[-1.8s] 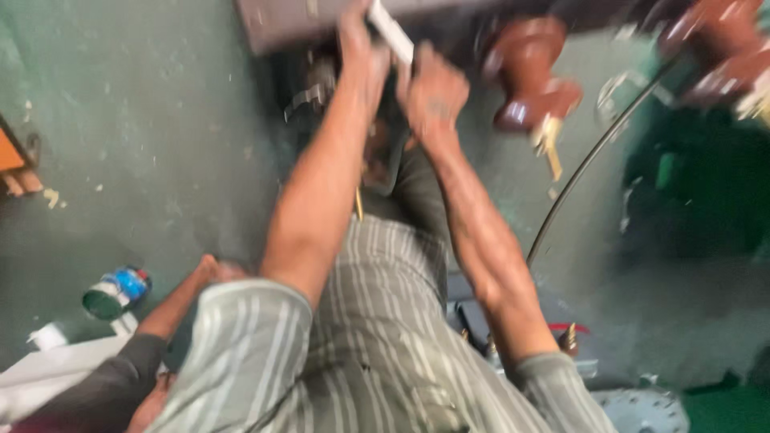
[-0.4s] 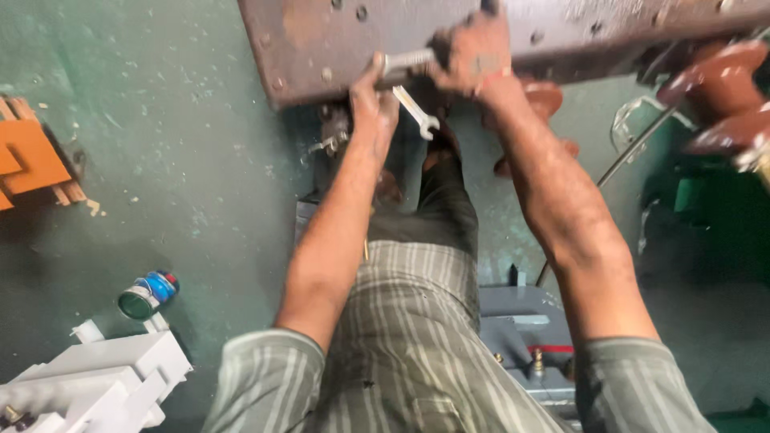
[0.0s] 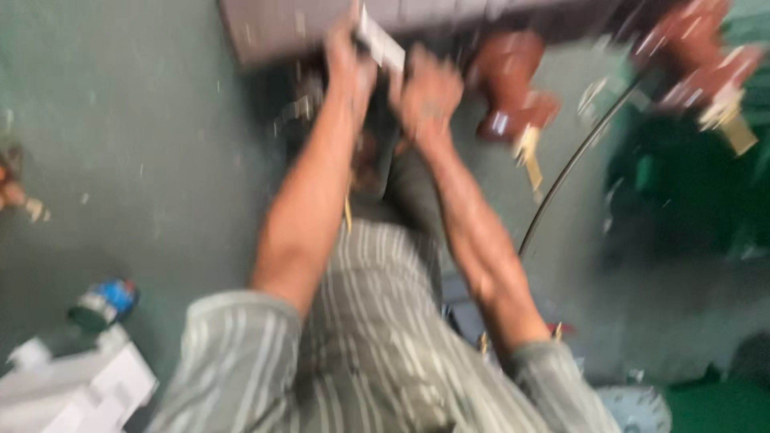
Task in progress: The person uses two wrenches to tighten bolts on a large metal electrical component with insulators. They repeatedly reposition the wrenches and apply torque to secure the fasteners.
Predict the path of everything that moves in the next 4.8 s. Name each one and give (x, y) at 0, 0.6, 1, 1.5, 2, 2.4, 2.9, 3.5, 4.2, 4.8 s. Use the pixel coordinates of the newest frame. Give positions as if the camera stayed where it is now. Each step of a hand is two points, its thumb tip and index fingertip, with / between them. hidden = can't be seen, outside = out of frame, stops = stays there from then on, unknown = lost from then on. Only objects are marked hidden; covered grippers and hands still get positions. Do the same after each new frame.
large silver open-ended wrench: (392, 57) (504, 41) outside (476, 4) (455, 2) (437, 123) outside (442, 68) (423, 12) outside
small wrench with yellow band: (387, 82) (387, 102) (397, 115) (411, 83) (413, 85) (409, 85) (411, 89) (410, 90) (399, 106) (393, 97)
right hand: (390, 59)/(414, 54) (478, 62)/(494, 62) outside (478, 1)/outside (470, 8)/outside (452, 125)/(447, 133) outside (454, 65)/(475, 73) (449, 1)/outside (423, 13)/outside

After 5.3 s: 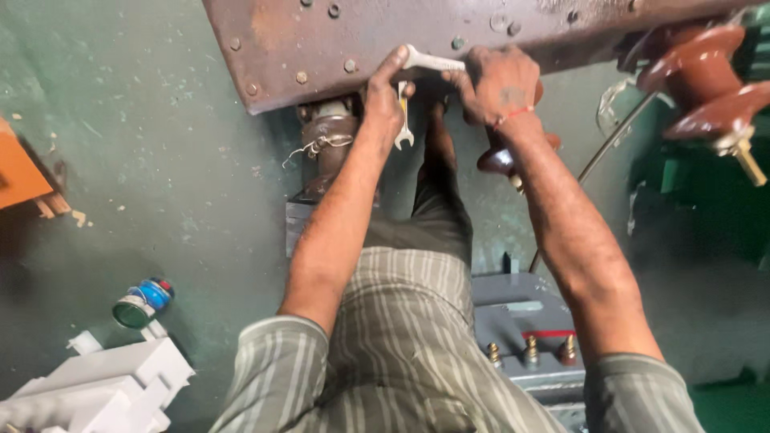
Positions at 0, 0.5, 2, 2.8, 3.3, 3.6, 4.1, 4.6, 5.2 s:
large silver open-ended wrench: (455, 66) (431, 94) (428, 106) (507, 91) (525, 99) (514, 50) (498, 91) (409, 71) (525, 59)
small wrench with yellow band: (403, 113) (406, 115) hidden (410, 154) (436, 122) (438, 117) (442, 121) stops
right hand: (443, 75)/(472, 67) (425, 102)/(444, 113) (421, 108)/(444, 119) (506, 97)/(533, 106) (518, 106)/(547, 109) (517, 54)/(525, 32) (500, 93)/(514, 82) (405, 79)/(392, 76) (525, 59)/(542, 56)

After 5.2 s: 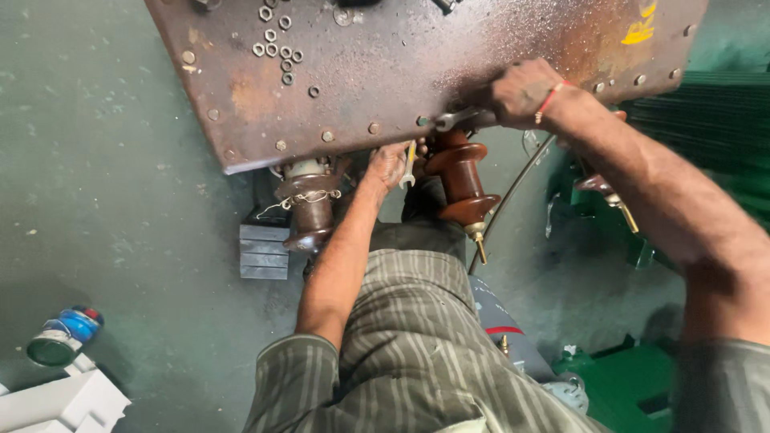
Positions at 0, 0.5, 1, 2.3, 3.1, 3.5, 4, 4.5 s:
large silver open-ended wrench: (480, 112) (464, 113) (391, 190) (393, 195) (453, 95) (434, 164) (439, 163) (449, 97)
right hand: (481, 114)/(494, 110) (466, 110)/(471, 105) (403, 182)/(390, 172) (400, 210)/(393, 211) (475, 82)/(487, 80) (426, 144)/(428, 133) (458, 174)/(443, 163) (474, 82)/(485, 78)

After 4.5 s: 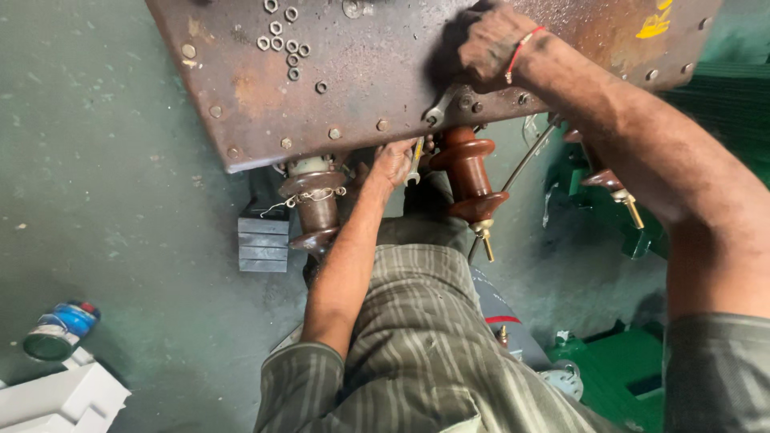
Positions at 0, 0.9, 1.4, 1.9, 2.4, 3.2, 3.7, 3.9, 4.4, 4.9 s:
large silver open-ended wrench: (456, 89) (401, 198) (462, 90) (409, 153) (473, 127) (428, 161) (430, 183) (485, 102) (458, 103) (434, 134)
left hand: (421, 128)/(425, 116) (415, 126)/(421, 116) (420, 127)/(424, 116) (411, 122)/(414, 111) (426, 124)/(430, 113) (424, 134)/(433, 132) (416, 132)/(428, 128) (412, 119)/(423, 119) (418, 112)/(410, 113) (420, 92)/(424, 99)
right hand: (482, 73)/(493, 69) (429, 195)/(424, 187) (478, 89)/(497, 77) (407, 153)/(396, 149) (489, 145)/(482, 123) (428, 150)/(420, 156) (439, 200)/(440, 197) (484, 106)/(485, 90) (450, 100)/(462, 82) (437, 150)/(447, 150)

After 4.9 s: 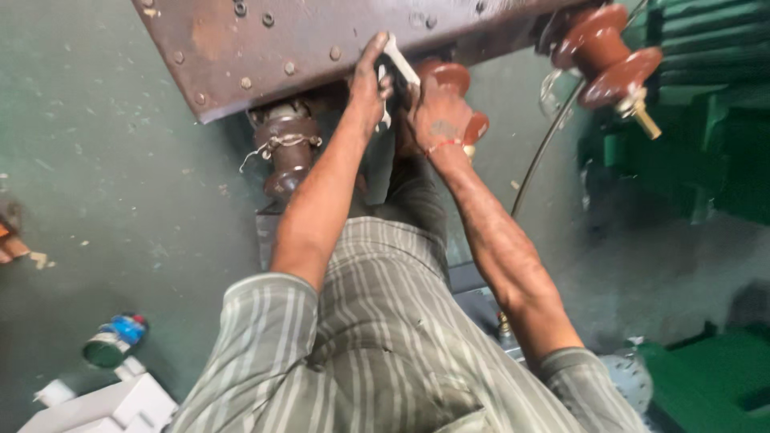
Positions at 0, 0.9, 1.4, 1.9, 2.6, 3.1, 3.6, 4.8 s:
large silver open-ended wrench: (409, 76) (379, 36) (379, 24) (404, 69) (412, 33) (405, 52) (399, 68) (413, 31)
small wrench with yellow band: (384, 99) (376, 121) (369, 104) (372, 106) (376, 115) hidden hidden (371, 108)
left hand: (382, 26)/(391, 37) (373, 70)/(374, 88) (359, 40)/(367, 55) (359, 45)/(372, 56) (378, 75)/(374, 91) (375, 57)/(360, 78) (373, 51)/(370, 75) (369, 59)/(374, 76)
right hand: (414, 91)/(428, 93) (410, 29)/(401, 16) (372, 6)/outside (415, 81)/(425, 62) (414, 31)/(420, 14) unknown

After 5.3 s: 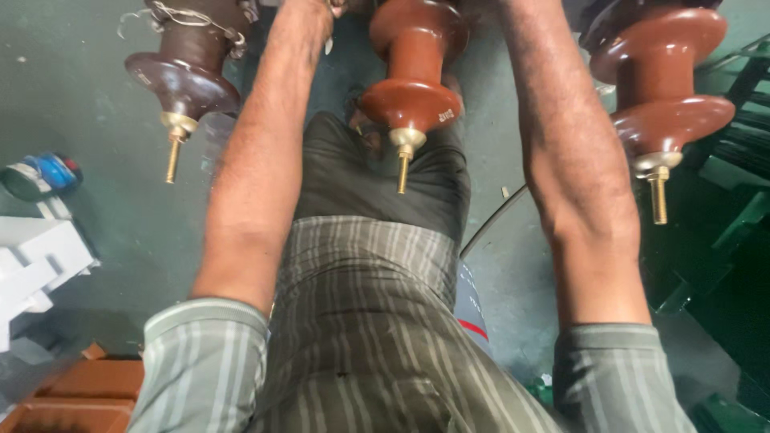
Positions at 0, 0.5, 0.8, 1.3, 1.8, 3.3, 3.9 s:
large silver open-ended wrench: outside outside outside outside outside (493, 5) (416, 48)
small wrench with yellow band: (341, 12) (337, 14) (340, 35) (354, 68) (392, 28) (399, 36) (403, 26)

